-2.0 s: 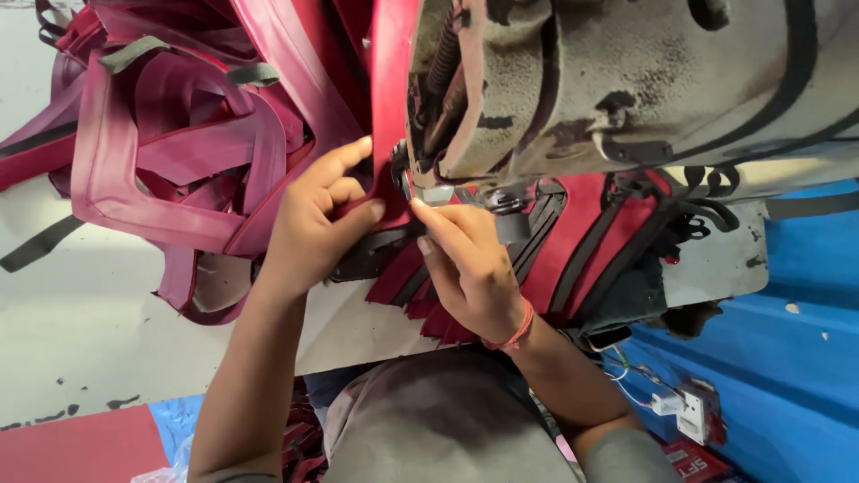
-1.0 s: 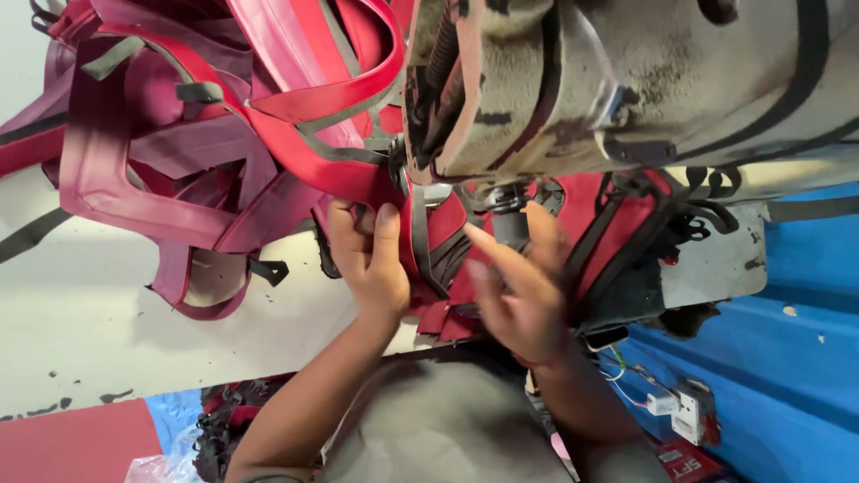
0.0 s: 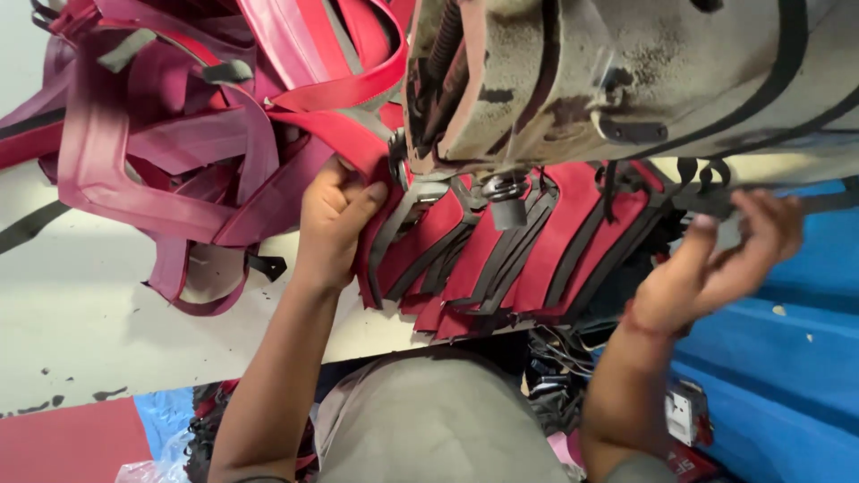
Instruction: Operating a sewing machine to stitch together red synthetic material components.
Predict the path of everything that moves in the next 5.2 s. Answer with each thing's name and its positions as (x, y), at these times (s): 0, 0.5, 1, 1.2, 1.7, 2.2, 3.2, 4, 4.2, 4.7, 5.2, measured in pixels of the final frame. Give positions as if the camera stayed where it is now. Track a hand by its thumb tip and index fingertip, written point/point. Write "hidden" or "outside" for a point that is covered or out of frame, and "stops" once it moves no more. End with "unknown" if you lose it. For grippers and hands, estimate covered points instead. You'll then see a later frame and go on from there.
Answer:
red angled strip with grey trim: (373, 158) (387, 184) (373, 151) (377, 118) (371, 48) (367, 30) (367, 30) (367, 30) (367, 30) hidden hidden
red angled strip with grey trim: (440, 219) (440, 219) (440, 219) (440, 219) (440, 219) (448, 227) (406, 278) (412, 268) (411, 268) (395, 236) (382, 187)
left hand: (379, 186)/(380, 148) (395, 207)/(371, 177) (398, 252)/(381, 217) (403, 273)/(381, 233) (382, 201)/(373, 164) (423, 272)/(407, 250) (396, 264)/(388, 225) (389, 227)/(356, 171) (401, 273)/(378, 217) (386, 246)/(372, 175) (374, 182)/(370, 134)
right hand: (706, 215)/(734, 199) (417, 245)/(420, 192) (421, 234)/(415, 196) (423, 231)/(416, 195) (440, 259)/(444, 221) (466, 254)/(483, 215) (424, 305)/(438, 244) (422, 233)/(414, 188) (421, 234)/(413, 189) (417, 245)/(413, 196) (429, 230)/(415, 191)

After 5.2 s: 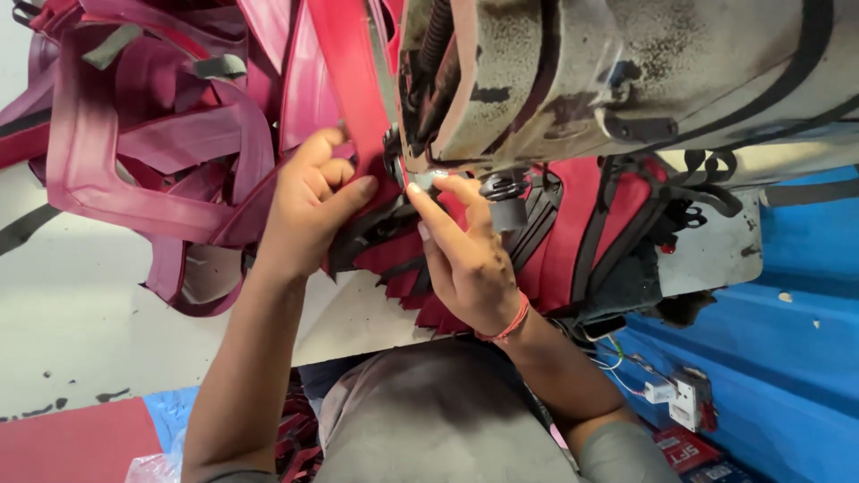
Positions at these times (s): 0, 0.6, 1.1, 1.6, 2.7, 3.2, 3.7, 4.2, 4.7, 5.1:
red angled strip with grey trim: (378, 188) (383, 183) (367, 159) (372, 164) (375, 167) (369, 95) (368, 22) (327, 25) stops
red angled strip with grey trim: hidden hidden (450, 219) (450, 219) (450, 219) (450, 219) (450, 219) (471, 273) (431, 288) (415, 285)
grey sewing machine reverse lever: (812, 193) (812, 193) (812, 193) (792, 201) (811, 202) stops
left hand: (370, 181)/(364, 132) (377, 197)/(366, 170) (381, 190)/(366, 175) (381, 200)/(381, 169) (379, 216)/(363, 191) (392, 245)/(372, 208) (353, 198)/(385, 197) (444, 365)/(434, 341) (395, 235)/(359, 173) (390, 211)/(359, 146)
right hand: (427, 230)/(413, 190) (435, 243)/(423, 187) (705, 239)/(744, 218) (704, 218)/(744, 190) (416, 238)/(408, 188) (423, 230)/(415, 193) (426, 282)/(419, 238) (477, 278)/(484, 227) (427, 252)/(419, 209) (418, 238)/(409, 193)

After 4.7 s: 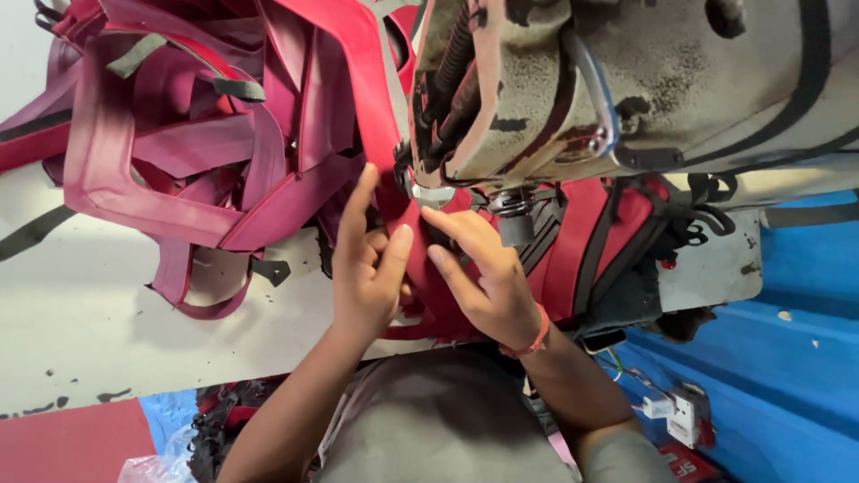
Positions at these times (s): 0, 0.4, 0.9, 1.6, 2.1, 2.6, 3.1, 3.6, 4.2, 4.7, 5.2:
red angled strip with grey trim: (436, 288) (421, 285) (412, 278) (401, 217) (387, 190) (388, 182) (380, 167) (379, 170) (385, 182) (381, 130) (386, 48)
left hand: (402, 236)/(368, 174) (398, 212)/(369, 147) (404, 285)/(380, 213) (391, 214)/(380, 144) (385, 202)/(388, 178) (395, 195)/(386, 177) (391, 185)/(393, 151) (388, 188)/(388, 154) (390, 206)/(377, 185) (397, 259)/(379, 223) (388, 206)/(378, 170)
right hand: (434, 252)/(427, 210) (426, 239)/(418, 193) (426, 236)/(419, 191) (426, 236)/(421, 197) (439, 228)/(426, 190) (457, 237)/(443, 199) (736, 215)/(763, 194) (772, 225)/(759, 202) (419, 233)/(414, 189) (421, 233)/(414, 194) (430, 224)/(417, 187)

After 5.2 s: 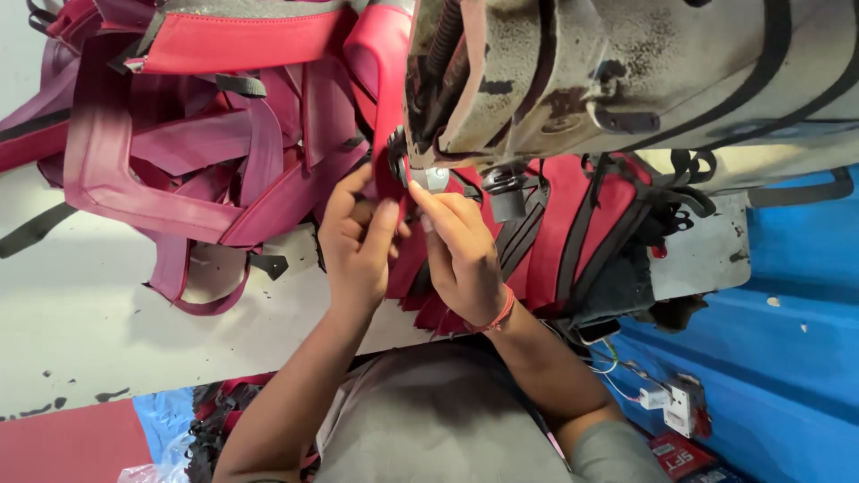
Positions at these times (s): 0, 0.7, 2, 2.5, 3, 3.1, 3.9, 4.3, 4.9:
red angled strip with grey trim: (315, 34) (272, 48) (281, 99) stops
red angled strip with grey trim: (385, 47) (374, 132) (374, 132) (374, 132) (374, 132) (374, 132) (374, 132) (374, 132) hidden
red angled strip with grey trim: hidden hidden (524, 213) (470, 249) (441, 304) (426, 295) (418, 275) (412, 262) (397, 218)
pile of pink and red strips: (191, 134) (132, 111) (160, 130) stops
bunch of red pieces with dark straps: (601, 221) (601, 221) (599, 230) (567, 248) stops
left hand: (388, 204)/(377, 169) (277, 149)/(309, 113) (511, 296)/(515, 223) (463, 274)/(458, 230) (422, 294)/(432, 266) (408, 267)/(388, 222) (392, 220)/(354, 164) (403, 279)/(381, 208) (382, 213)/(372, 143)
right hand: (430, 221)/(418, 184) (448, 277)/(449, 249) (537, 312)/(592, 246) (608, 354)/(654, 347) (463, 315)/(478, 268) (444, 297)/(451, 238) (423, 237)/(418, 192) (417, 249)/(420, 187) (422, 253)/(417, 195)

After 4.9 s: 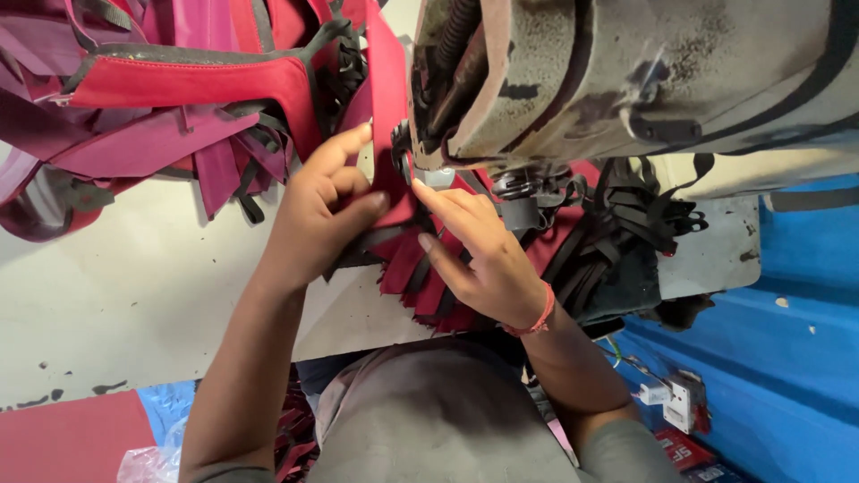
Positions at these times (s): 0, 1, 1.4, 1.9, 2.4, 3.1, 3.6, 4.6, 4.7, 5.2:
red angled strip with grey trim: (396, 208) (380, 174) (369, 155) (372, 160) (375, 168) (374, 156) (375, 79) (391, 15) stops
red angled strip with grey trim: hidden hidden (457, 205) (457, 205) (457, 205) hidden hidden (459, 216) (464, 226) (412, 278)
grey sewing machine reverse lever: (813, 200) (813, 200) (810, 203) (790, 201) (820, 201) stops
left hand: (381, 203)/(371, 128) (382, 193)/(369, 169) (378, 182)/(371, 150) (382, 196)/(377, 180) (390, 191)/(371, 171) (399, 237)/(371, 193) (397, 252)/(377, 203) (459, 262)/(437, 219) (461, 271)/(444, 234) (399, 241)/(363, 178)
right hand: (422, 245)/(417, 184) (447, 223)/(436, 174) (767, 214)/(785, 186) (720, 216)/(764, 188) (422, 276)/(433, 221) (422, 227)/(414, 184) (426, 225)/(416, 187) (480, 248)/(503, 222) (482, 248)/(506, 212) (432, 281)/(432, 225)

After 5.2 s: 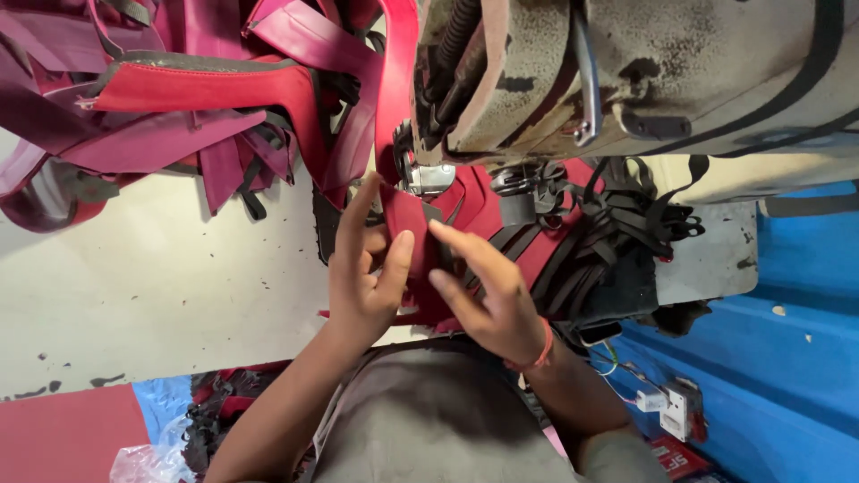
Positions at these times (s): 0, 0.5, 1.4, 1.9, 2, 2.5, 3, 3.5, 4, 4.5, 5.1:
red angled strip with grey trim: (416, 275) (417, 271) (397, 207) (382, 171) (384, 175) (383, 165) (377, 157) (379, 154) (387, 172) (384, 136) (383, 94)
grey sewing machine reverse lever: (812, 205) (812, 205) (812, 205) (812, 205) (812, 205) (812, 205) (790, 209) (826, 203) stops
left hand: (403, 239)/(369, 176) (395, 199)/(371, 140) (385, 211)/(372, 141) (381, 189)/(382, 168) (385, 193)/(390, 164) (388, 185)/(377, 187) (384, 185)/(374, 183) (388, 174)/(390, 149) (397, 212)/(385, 188) (412, 274)/(387, 228) (392, 215)/(375, 169)
right hand: (435, 280)/(436, 224) (426, 222)/(416, 175) (420, 231)/(415, 178) (436, 217)/(423, 176) (436, 221)/(425, 178) (558, 255)/(563, 239) (711, 223)/(750, 201) (587, 262)/(597, 232) (420, 223)/(417, 175) (429, 223)/(421, 180) (481, 195)/(496, 189)

